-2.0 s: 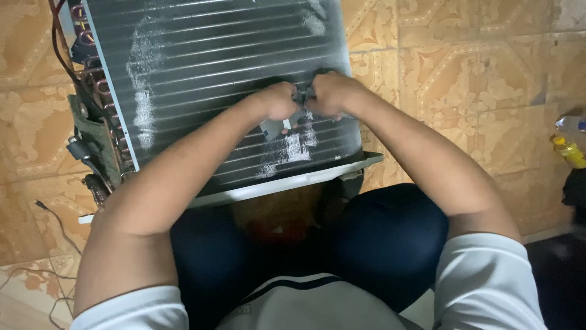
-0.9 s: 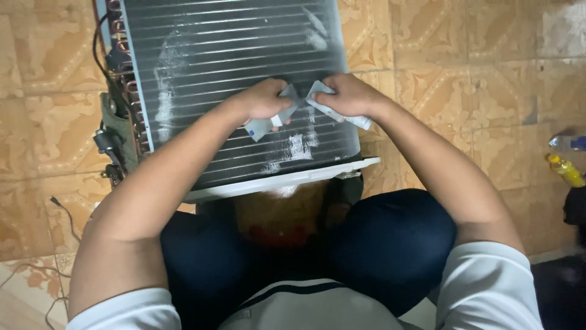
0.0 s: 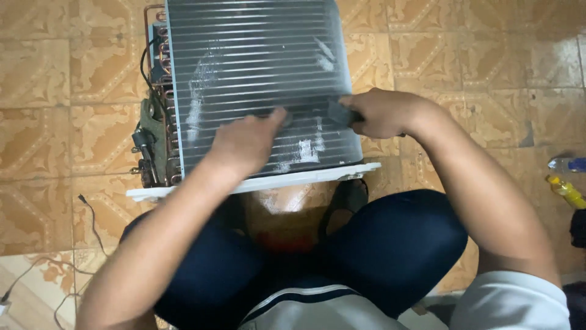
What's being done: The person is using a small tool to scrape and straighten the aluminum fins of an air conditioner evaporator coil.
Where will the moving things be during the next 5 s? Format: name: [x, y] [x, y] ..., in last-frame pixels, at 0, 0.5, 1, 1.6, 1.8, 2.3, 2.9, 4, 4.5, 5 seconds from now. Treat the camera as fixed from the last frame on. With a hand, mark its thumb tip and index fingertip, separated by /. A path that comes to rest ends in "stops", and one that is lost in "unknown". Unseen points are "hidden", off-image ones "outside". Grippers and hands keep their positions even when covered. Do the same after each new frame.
flat gray scraper tool: [284, 119] [288, 155] [284, 147] hidden hidden hidden hidden [295, 110] [295, 109] [286, 108]
flat gray scraper tool: [343, 115] [353, 125] [305, 156] [277, 174] [274, 175] [277, 184] [280, 187] [322, 124] [322, 121] [319, 117]
air conditioner unit with finned coil: [257, 96] [257, 96] [257, 96] [264, 79] [261, 76] [265, 80] stops
left hand: [270, 136]/[282, 121] [267, 159]/[283, 153] [265, 158]/[276, 151] [260, 137]/[265, 133] [259, 133]/[265, 126] [258, 139]/[265, 127] [256, 133]/[263, 121] [286, 125]/[292, 117] [287, 125]/[289, 127] [275, 122]/[278, 121]
right hand: [357, 125]/[347, 119] [363, 141]/[360, 130] [318, 160]/[318, 163] [287, 176]/[281, 171] [285, 177]/[280, 172] [287, 185]/[283, 181] [289, 190]/[288, 183] [336, 135]/[340, 134] [334, 134]/[338, 127] [328, 124]/[330, 115]

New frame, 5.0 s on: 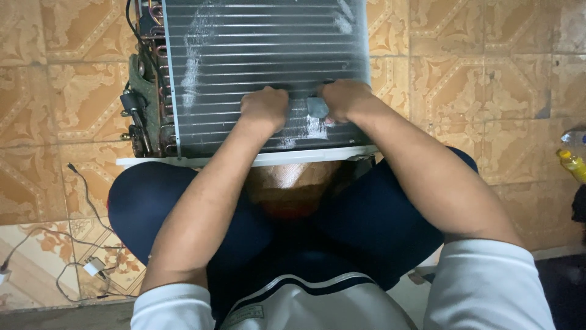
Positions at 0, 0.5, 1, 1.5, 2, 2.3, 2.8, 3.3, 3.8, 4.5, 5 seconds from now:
flat gray scraper tool: [284, 97] [273, 104] [247, 98] [260, 101] [276, 101] [280, 107] [290, 104] [283, 100] [286, 99] [288, 98] [293, 101]
flat gray scraper tool: [319, 107] [326, 104] [341, 91] [319, 99] [315, 102] [327, 100] [331, 98] [315, 93] [305, 102] stops
left hand: [271, 112]/[274, 112] [255, 111]/[269, 99] [227, 108]/[247, 86] [238, 110]/[254, 94] [253, 108]/[268, 101] [261, 120]/[267, 120] [277, 116]/[275, 120] [272, 108]/[272, 106] [268, 108]/[278, 95] [277, 118]/[279, 101] [283, 110]/[289, 90]
right hand: [328, 116]/[331, 106] [341, 115]/[337, 105] [366, 99]/[347, 84] [338, 106]/[337, 101] [331, 113]/[322, 98] [342, 118]/[335, 92] [344, 112]/[352, 99] [330, 101]/[339, 99] [310, 108]/[319, 103] [324, 110]/[330, 110] [323, 106]/[325, 105]

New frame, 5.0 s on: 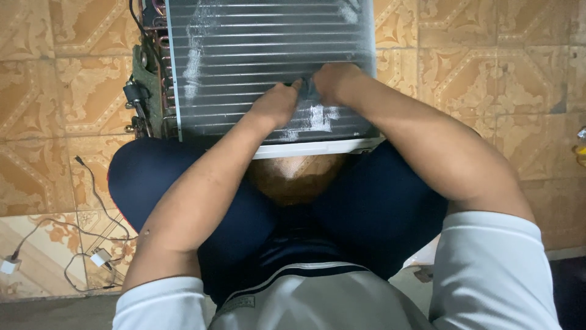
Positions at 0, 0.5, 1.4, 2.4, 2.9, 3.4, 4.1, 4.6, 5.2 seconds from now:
flat gray scraper tool: [312, 90] [311, 88] [310, 89] [311, 77] [309, 88] [309, 91] stops
left hand: [290, 100]/[296, 81] [292, 104]/[298, 101] [293, 107]/[297, 107] [290, 98]/[297, 79] [292, 107]/[298, 100] [291, 102]/[295, 102] [292, 101]/[293, 104] stops
right hand: [330, 97]/[332, 96] [326, 101]/[332, 94] [323, 102]/[331, 94] [320, 94]/[327, 85] [322, 99]/[327, 92] [319, 99]/[324, 95] stops

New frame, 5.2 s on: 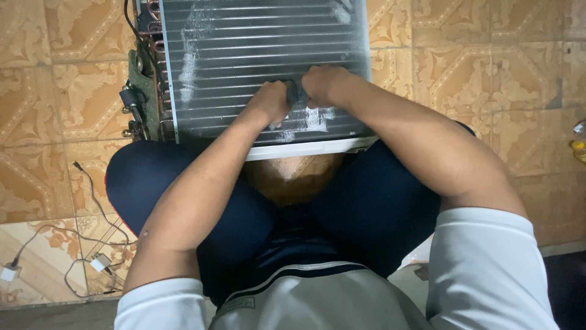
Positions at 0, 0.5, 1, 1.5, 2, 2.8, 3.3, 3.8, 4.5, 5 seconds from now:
flat gray scraper tool: [290, 98] [289, 99] [285, 104] [284, 84] [287, 92] [289, 95] stops
flat gray scraper tool: [303, 94] [302, 95] [303, 93] [306, 79] [304, 85] stops
left hand: [286, 102]/[288, 107] [291, 106]/[293, 95] [292, 106]/[296, 90] [289, 82]/[290, 53] [286, 96]/[295, 91] [284, 98]/[291, 88] [284, 100]/[288, 88] [286, 102]/[291, 94] stops
right hand: [314, 101]/[319, 97] [311, 101]/[318, 98] [308, 106]/[317, 100] [311, 97]/[312, 81] [319, 100]/[316, 84] [312, 98]/[320, 95] [310, 96]/[318, 92] [311, 98]/[319, 93] [314, 98]/[324, 97] [308, 98]/[314, 90]

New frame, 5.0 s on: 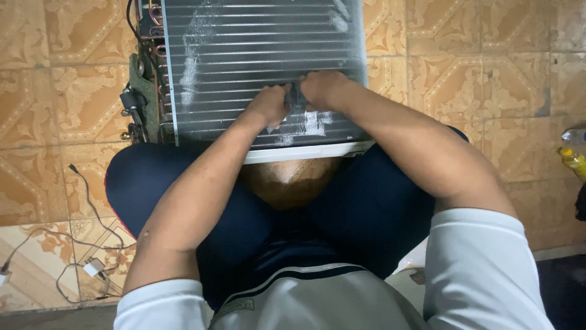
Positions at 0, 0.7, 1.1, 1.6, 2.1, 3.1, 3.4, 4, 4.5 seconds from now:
flat gray scraper tool: [289, 100] [291, 99] [291, 100] [293, 108] [292, 109] [294, 108] [294, 108] [294, 109] [288, 115]
left hand: [285, 107]/[289, 98] [285, 107]/[288, 96] [284, 106]/[287, 101] [292, 119]/[292, 115] [291, 119]/[293, 119] [290, 119]/[291, 123] [290, 118]/[292, 123] [290, 118]/[291, 125] [294, 120]/[298, 112]
right hand: [306, 103]/[312, 96] [310, 107]/[315, 99] [325, 104]/[329, 97] [322, 115]/[332, 113] [317, 117]/[330, 115] [313, 114]/[323, 113] [312, 115]/[324, 114] [311, 115]/[323, 114] [313, 122]/[315, 111]

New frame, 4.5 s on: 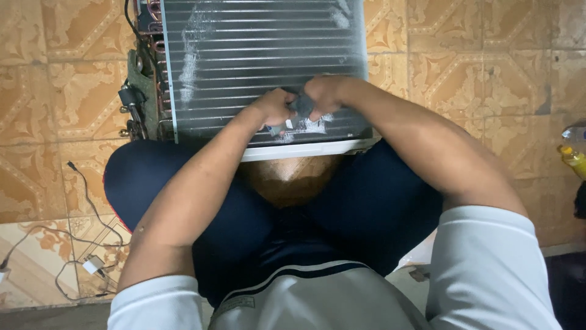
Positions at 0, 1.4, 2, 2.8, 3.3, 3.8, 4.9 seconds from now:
flat gray scraper tool: [289, 113] [294, 107] [300, 109] [303, 108] [307, 105] stops
flat gray scraper tool: [304, 104] [307, 103] [311, 100] stops
right hand: [314, 120]/[316, 109] [318, 113]/[323, 106] [324, 111]/[329, 105] [325, 98]/[329, 105] [321, 103]/[331, 108] [321, 106]/[334, 112] [321, 108]/[334, 113]

